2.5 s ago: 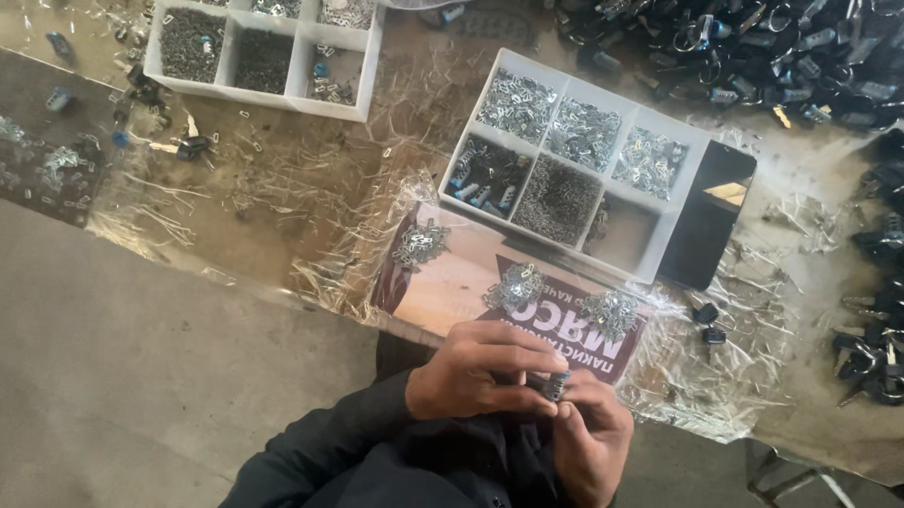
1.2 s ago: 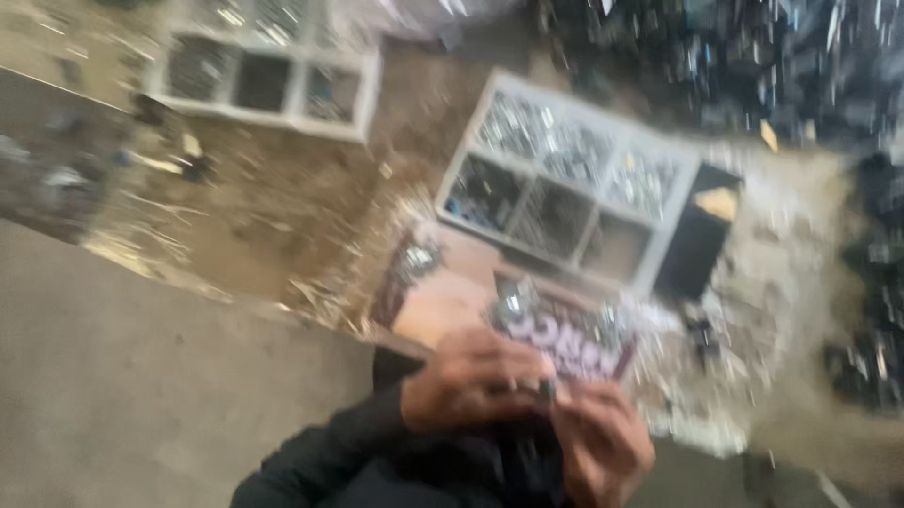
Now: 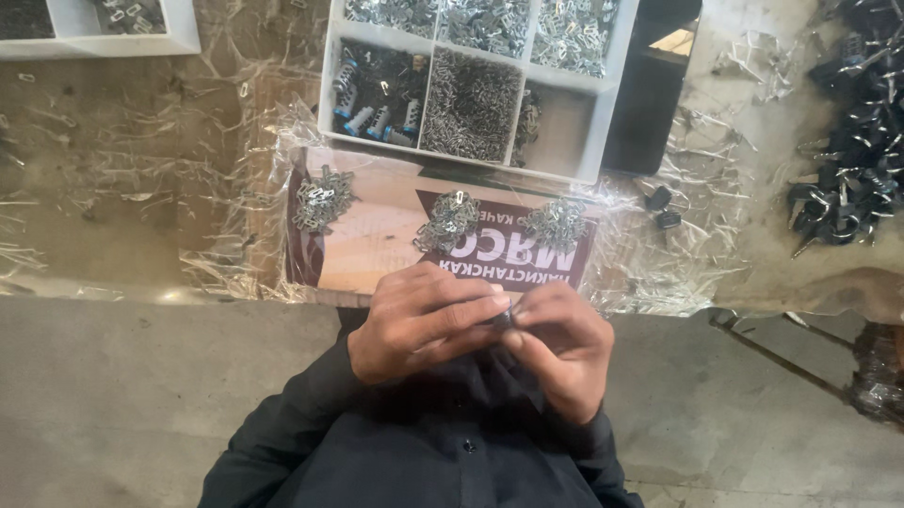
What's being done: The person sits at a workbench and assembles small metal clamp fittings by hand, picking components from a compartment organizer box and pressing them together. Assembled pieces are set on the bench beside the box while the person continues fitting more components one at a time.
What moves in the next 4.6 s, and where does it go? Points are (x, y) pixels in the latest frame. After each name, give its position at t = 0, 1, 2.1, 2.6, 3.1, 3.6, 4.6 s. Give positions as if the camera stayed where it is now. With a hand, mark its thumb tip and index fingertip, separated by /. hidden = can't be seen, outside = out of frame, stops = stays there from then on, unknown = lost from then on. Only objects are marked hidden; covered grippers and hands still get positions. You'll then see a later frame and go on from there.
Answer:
metal lock cylinder with blue cap: (504, 317) (500, 310) (506, 318) (518, 296) (518, 272) (518, 285) (501, 306)
bunch of black-headed keys: (661, 209) (661, 209) (661, 209) (661, 209) (619, 286) (568, 290) (529, 309)
left hand: (495, 337)/(502, 300) (496, 335)/(493, 293) (500, 341)/(507, 296) (489, 311)/(512, 281) (497, 282)/(510, 259) (502, 295)/(513, 271) (451, 298)/(444, 278)
right hand: (512, 334)/(521, 317) (514, 315)/(513, 308) (516, 333)/(523, 320) (574, 276)/(580, 274) (631, 276)/(642, 262) (570, 293)/(579, 277) (531, 307)/(533, 294)

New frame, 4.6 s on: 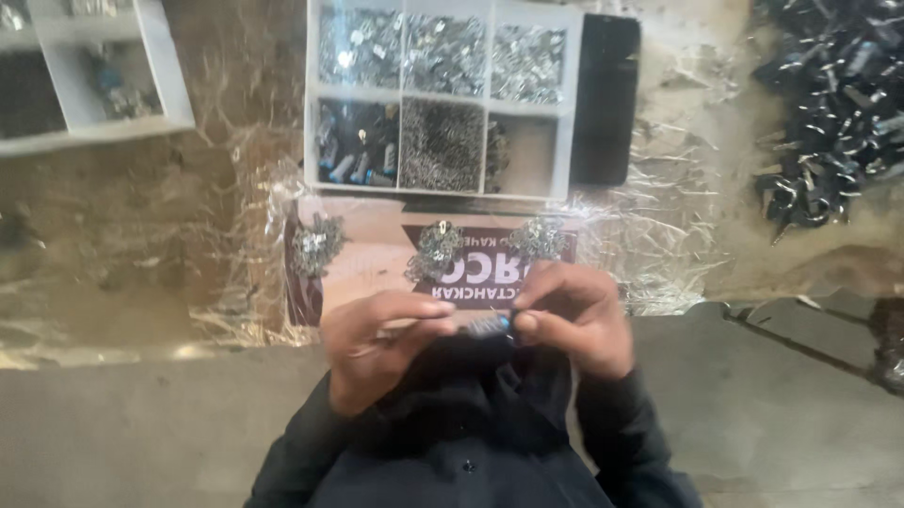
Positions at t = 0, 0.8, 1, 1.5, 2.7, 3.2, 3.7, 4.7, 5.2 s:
metal lock cylinder with blue cap: (489, 325) (640, 161) (674, 124) (754, 38) stops
metal lock cylinder with blue cap: hidden hidden hidden hidden (526, 288) (498, 265) (426, 151) (420, 155) (423, 157)
bunch of black-headed keys: (520, 325) (788, 153) hidden hidden hidden hidden hidden hidden hidden
bunch of black-headed keys: hidden hidden hidden (704, 236) (642, 218) stops
left hand: (443, 322)/(433, 304) (423, 292)/(412, 268) (435, 295)/(427, 272) (416, 243)/(423, 218) (517, 310)/(528, 283) (486, 282)/(491, 230) (424, 177)/(420, 117) (416, 171)/(415, 129) (423, 174)/(414, 126)
right hand: (520, 322)/(520, 310) (753, 143)/(793, 118) (757, 78)/(791, 52) (722, 225)/(705, 205) (529, 292)/(531, 272) (512, 266)/(507, 247) (443, 132)/(447, 114) (442, 161)/(438, 147) (444, 160)/(440, 147)

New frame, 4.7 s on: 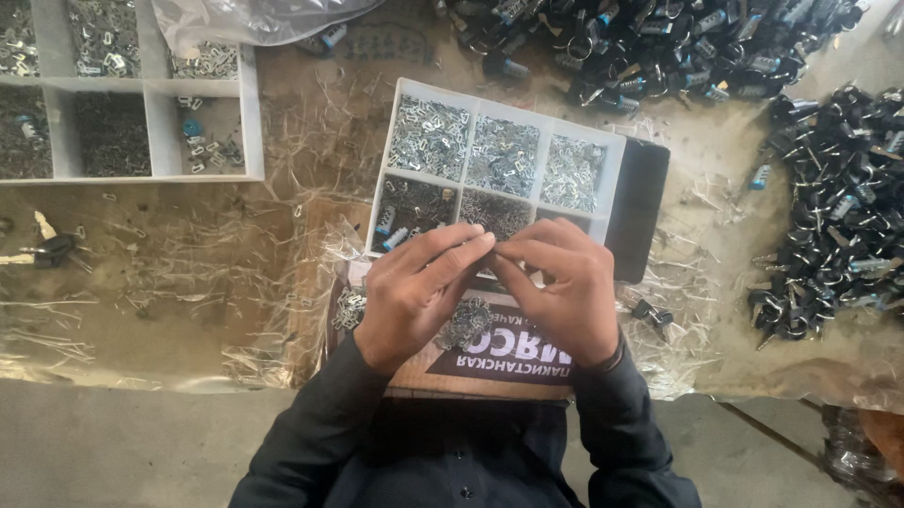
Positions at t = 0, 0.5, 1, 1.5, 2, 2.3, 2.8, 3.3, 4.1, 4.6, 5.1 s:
left hand: (476, 265)/(486, 236) (481, 268)/(486, 233) (484, 277)/(494, 243) (477, 263)/(472, 224) (480, 263)/(473, 225) (480, 264)/(473, 225) (474, 264)/(481, 231) (472, 262)/(468, 226) (472, 265)/(473, 226) stops
right hand: (498, 258)/(498, 247) (500, 258)/(499, 247) (502, 261)/(503, 250) (502, 230)/(507, 223) (505, 230)/(508, 218) (504, 243)/(511, 231) (497, 262)/(492, 249) (483, 238)/(488, 223) (495, 260)/(493, 251) stops

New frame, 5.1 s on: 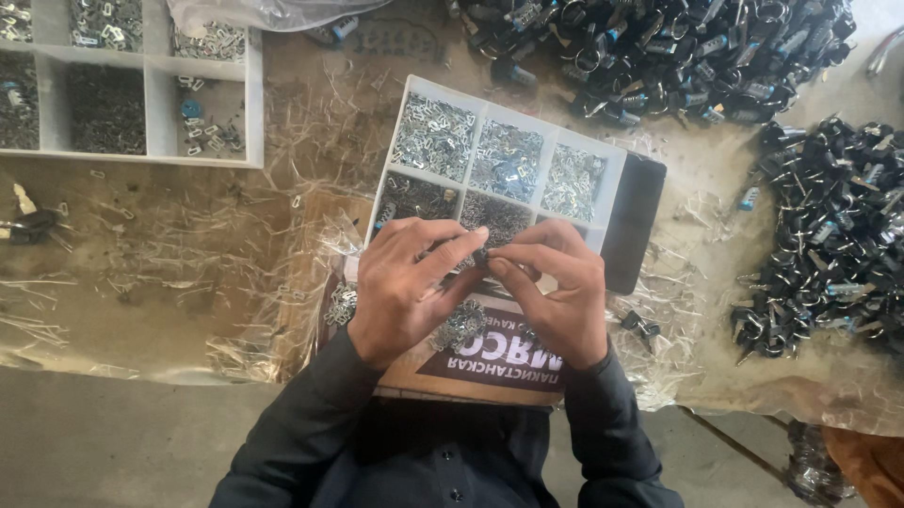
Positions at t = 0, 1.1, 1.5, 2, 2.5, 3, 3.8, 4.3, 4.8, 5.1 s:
left hand: (480, 272)/(480, 231) (480, 275)/(488, 234) (479, 271)/(489, 233) (482, 259)/(488, 212) (482, 262)/(485, 218) (481, 261)/(486, 220) stops
right hand: (496, 264)/(495, 251) (496, 270)/(497, 259) (499, 272)/(498, 261) (502, 239)/(509, 224) (499, 244)/(501, 237) (499, 251)/(500, 240) (498, 254)/(502, 241) (498, 257)/(501, 244) (505, 251)/(508, 246) (504, 257)/(505, 250)

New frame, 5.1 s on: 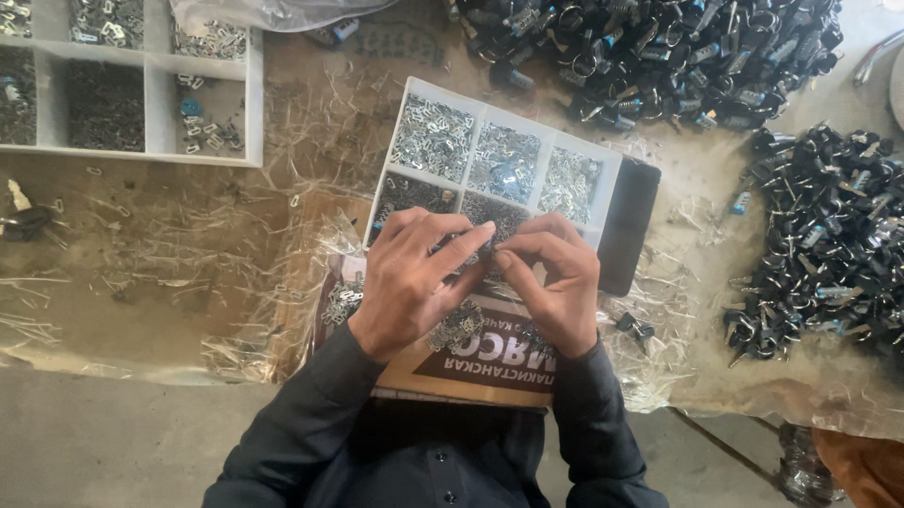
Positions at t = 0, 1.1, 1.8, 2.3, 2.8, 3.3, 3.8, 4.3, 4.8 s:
metal lock cylinder with blue cap: hidden hidden hidden (491, 275) (423, 257) (399, 372) (446, 393) (443, 385) (468, 402)
left hand: (480, 265)/(488, 225) (487, 269)/(488, 228) (481, 269)/(492, 231) (497, 294)/(496, 255) (443, 289)/(414, 237) (412, 391)/(395, 349) (449, 414)/(443, 373) (448, 405)/(443, 363) (468, 420)/(473, 380)
right hand: (501, 257)/(503, 250) (507, 255)/(509, 258) (492, 261)/(501, 252) (504, 300)/(521, 264) (465, 400)/(476, 384) (447, 403)/(477, 357) (462, 396)/(477, 366) (463, 400)/(485, 376) (485, 417)/(485, 414)

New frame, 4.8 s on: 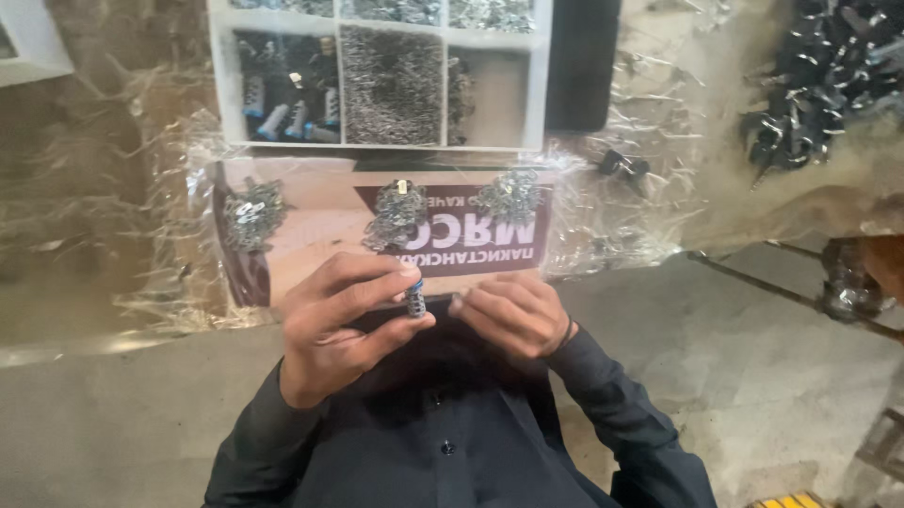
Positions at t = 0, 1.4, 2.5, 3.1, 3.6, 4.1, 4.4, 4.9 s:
metal lock cylinder with blue cap: (415, 298) (465, 314) (466, 308) (459, 316) (458, 322) (203, 348) (248, 333) (343, 331)
left hand: (424, 317)/(410, 271) (464, 336)/(458, 294) (464, 332)/(459, 285) (458, 340)/(456, 293) (449, 344)/(445, 305) (240, 362)/(175, 335) (280, 351)/(220, 321) (359, 347)/(321, 310)
right hand: (462, 311)/(457, 307) (485, 283)/(494, 264) (488, 309)/(509, 306) (481, 307)/(519, 321) (474, 308)/(476, 282) (265, 313)/(249, 235) (346, 309)/(327, 289) (387, 321)/(389, 316)

